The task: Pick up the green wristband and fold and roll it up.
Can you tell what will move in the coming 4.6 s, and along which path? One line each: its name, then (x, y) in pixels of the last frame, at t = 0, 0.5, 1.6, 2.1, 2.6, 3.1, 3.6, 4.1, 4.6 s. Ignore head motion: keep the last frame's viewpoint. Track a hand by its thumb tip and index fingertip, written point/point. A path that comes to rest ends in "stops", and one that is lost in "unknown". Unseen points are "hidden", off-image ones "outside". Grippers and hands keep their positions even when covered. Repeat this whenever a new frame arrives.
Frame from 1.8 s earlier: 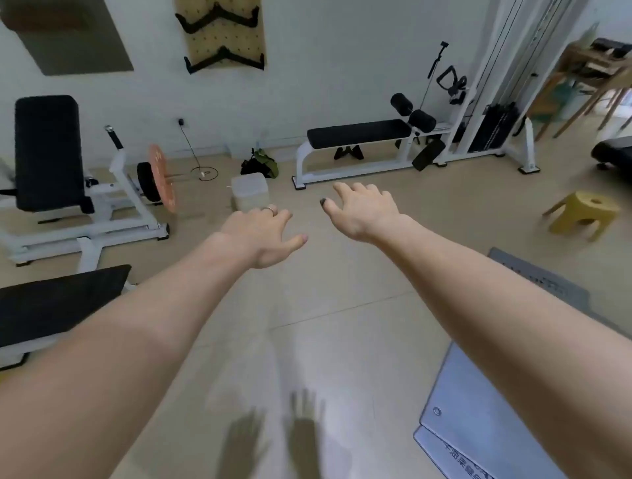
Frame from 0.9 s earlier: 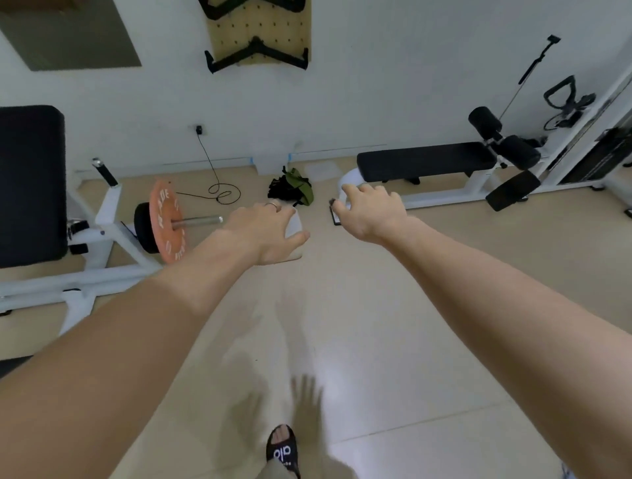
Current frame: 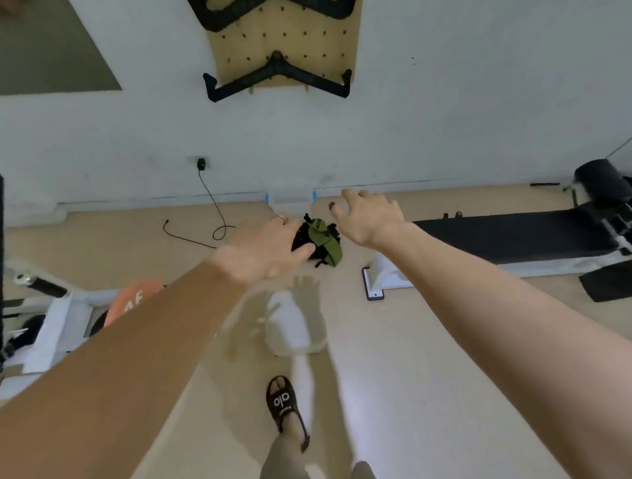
green wrist wrap with black velcro: (319, 233) (319, 233) (319, 233) (314, 225) (316, 227) (310, 204) (296, 210) (296, 202) (295, 199)
green wrist wrap with black velcro: (333, 250) (333, 250) (333, 250) (333, 250) (333, 250) (333, 250) (329, 244) (328, 248) (320, 217)
left hand: (310, 242)/(295, 227) (308, 140)/(300, 134) (311, 150)/(308, 149) (311, 204)/(312, 196) (310, 217)/(316, 205) (307, 195)/(306, 193) (295, 191)/(303, 185) (293, 188)/(297, 174) (292, 183)/(298, 177)
right hand: (336, 203)/(345, 199) (328, 123)/(335, 124) (320, 143)/(325, 148) (319, 210)/(319, 208) (313, 209)/(313, 211) (311, 186)/(312, 187) (314, 216)/(321, 216) (318, 222)/(320, 223) (314, 196)/(311, 196)

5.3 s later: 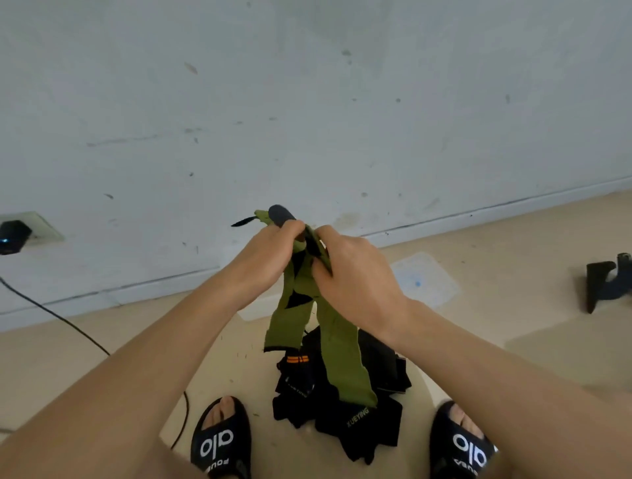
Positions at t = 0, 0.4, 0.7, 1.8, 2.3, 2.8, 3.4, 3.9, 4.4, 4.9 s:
green wrist wrap with black velcro: (292, 294) (298, 203) (303, 206) (273, 276) (274, 275) (271, 288) (293, 257) (304, 274) (303, 281) (315, 283)
green wrist wrap with black velcro: (338, 331) (307, 286) (303, 285) (322, 316) (311, 295) (312, 291) (307, 289) (314, 291) (306, 300) (318, 290)
left hand: (307, 219)/(305, 249) (279, 209)/(308, 219) (277, 204)/(310, 211) (272, 208)/(291, 204) (279, 211)/(291, 202) (281, 213)/(288, 201) (283, 210)/(286, 197) (291, 202)/(295, 184) (300, 208)/(295, 201) (296, 188)/(291, 175)
right hand: (319, 257)/(317, 251) (301, 245)/(310, 216) (302, 241)/(299, 241) (318, 256)/(301, 254) (314, 252)/(298, 250) (311, 250)/(298, 249) (309, 233)/(322, 218) (316, 220)/(303, 235) (309, 223)/(293, 235) (329, 203)/(311, 217)

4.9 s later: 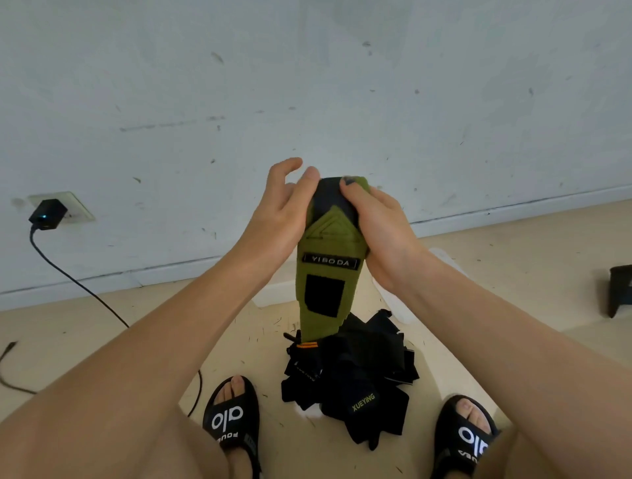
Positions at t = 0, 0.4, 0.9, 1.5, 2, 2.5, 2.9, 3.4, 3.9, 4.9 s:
green wrist wrap with black velcro: (326, 255) (320, 252) (324, 252) (304, 265) (310, 280) (326, 285) (306, 284) (324, 297) (333, 279) (324, 260)
green wrist wrap with black velcro: (329, 265) (322, 256) (329, 252) (346, 251) (350, 253) (341, 251) (333, 239) (346, 232) (341, 201) (324, 225)
left hand: (312, 166)/(308, 156) (300, 176)/(319, 192) (315, 196)/(330, 198) (321, 197)/(328, 207) (337, 215)/(329, 211) (332, 222)/(351, 223) (294, 207)/(316, 213) (321, 208)/(339, 214) (319, 189)/(331, 189) (313, 186)/(322, 189)
right hand: (343, 184)/(325, 198) (342, 183)/(318, 202) (340, 203)/(335, 217) (347, 218)/(349, 209) (356, 214)/(366, 190) (341, 216)/(355, 188) (348, 214)/(348, 203) (360, 190)/(352, 192) (365, 188)/(350, 170) (353, 189)/(363, 185)

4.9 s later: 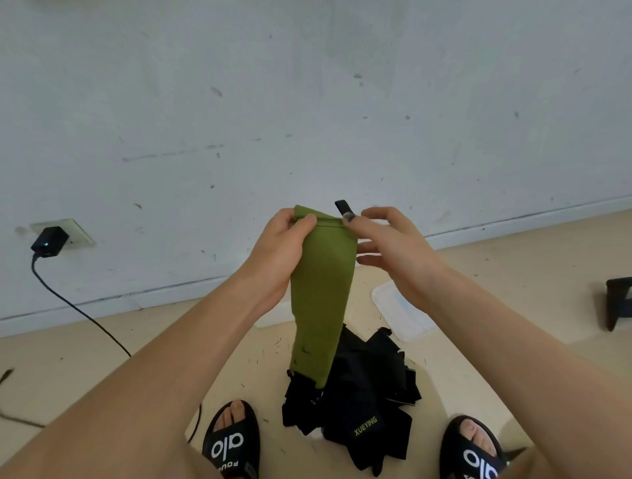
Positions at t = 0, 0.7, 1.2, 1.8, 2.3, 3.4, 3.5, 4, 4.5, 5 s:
green wrist wrap with black velcro: (322, 286) (337, 269) (350, 286) (337, 266) (335, 276) (315, 278) (312, 284) (317, 267) (331, 265) (332, 270)
green wrist wrap with black velcro: (321, 252) (333, 249) (341, 254) (329, 206) (329, 202) (324, 225) (338, 254) (318, 254) (331, 255) (332, 262)
left hand: (310, 215)/(318, 217) (346, 244)/(346, 226) (354, 260)/(357, 230) (324, 228)/(329, 200) (325, 214)/(330, 192) (276, 221)/(315, 214) (269, 225)/(315, 215) (273, 223)/(303, 211) (292, 226)/(323, 213) (308, 225)/(326, 221)
right hand: (347, 217)/(357, 212) (360, 206)/(357, 208) (358, 209)/(363, 200) (354, 204)/(353, 211) (354, 205)/(358, 219) (385, 182)/(360, 212) (366, 198)/(355, 226) (339, 260)/(340, 234) (340, 211)/(349, 232) (343, 219)/(331, 229)

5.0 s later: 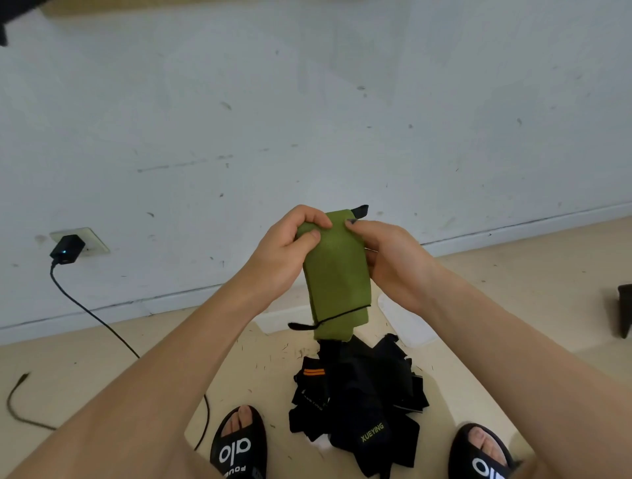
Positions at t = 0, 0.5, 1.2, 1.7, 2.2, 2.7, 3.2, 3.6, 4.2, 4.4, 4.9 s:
green wrist wrap with black velcro: (337, 275) (338, 280) (325, 282) (335, 277) (325, 280) (331, 281) (327, 277) (333, 278) (337, 273) (336, 273) (335, 267)
green wrist wrap with black velcro: (337, 267) (339, 273) (326, 272) (335, 271) (325, 273) (331, 274) (327, 269) (333, 270) (337, 263) (336, 261) (335, 254)
left hand: (313, 231)/(330, 228) (329, 235)/(345, 236) (331, 216)/(329, 210) (323, 220)/(334, 212) (321, 223)/(334, 219) (323, 228)/(335, 220) (320, 228)/(323, 221) (324, 230)/(329, 222) (320, 219)/(332, 213) (320, 226)/(330, 210) (323, 226)/(334, 208)
right hand: (347, 225)/(335, 235) (359, 220)/(358, 225) (343, 269)/(335, 211) (348, 226)/(345, 208) (343, 224)/(334, 222) (344, 235)/(338, 224) (343, 227)/(334, 218) (344, 228)/(337, 217) (345, 226)/(336, 212) (345, 223)/(337, 215) (347, 218)/(337, 216)

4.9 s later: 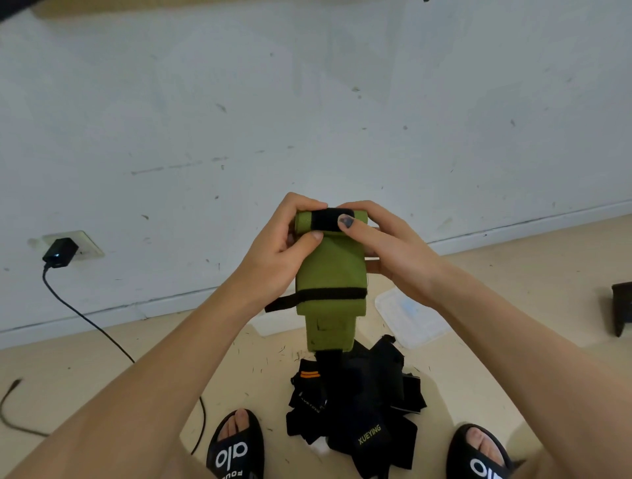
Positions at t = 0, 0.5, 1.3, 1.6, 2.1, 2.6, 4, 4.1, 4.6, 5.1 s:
green wrist wrap with black velcro: (331, 269) (335, 268) (344, 265) (350, 259) (343, 259) (341, 259) (329, 262) (329, 261) (332, 256) (334, 267)
green wrist wrap with black velcro: (331, 255) (335, 251) (343, 237) (350, 227) (344, 229) (341, 232) (330, 236) (329, 236) (332, 235) (334, 228)
left hand: (318, 227)/(329, 209) (315, 223)/(327, 215) (298, 217)/(315, 223) (297, 258)/(319, 260) (291, 208)/(311, 242) (326, 244)/(303, 234) (318, 245)/(321, 219) (315, 247)/(319, 227) (321, 231)/(323, 205) (320, 225)/(320, 192)
right hand: (342, 219)/(332, 217) (340, 221)/(332, 213) (347, 214)/(345, 212) (357, 205)/(356, 206) (349, 209)/(349, 208) (346, 214)/(346, 208) (332, 253)/(329, 210) (330, 233)/(325, 207) (334, 232)/(335, 207) (337, 227)/(338, 202)

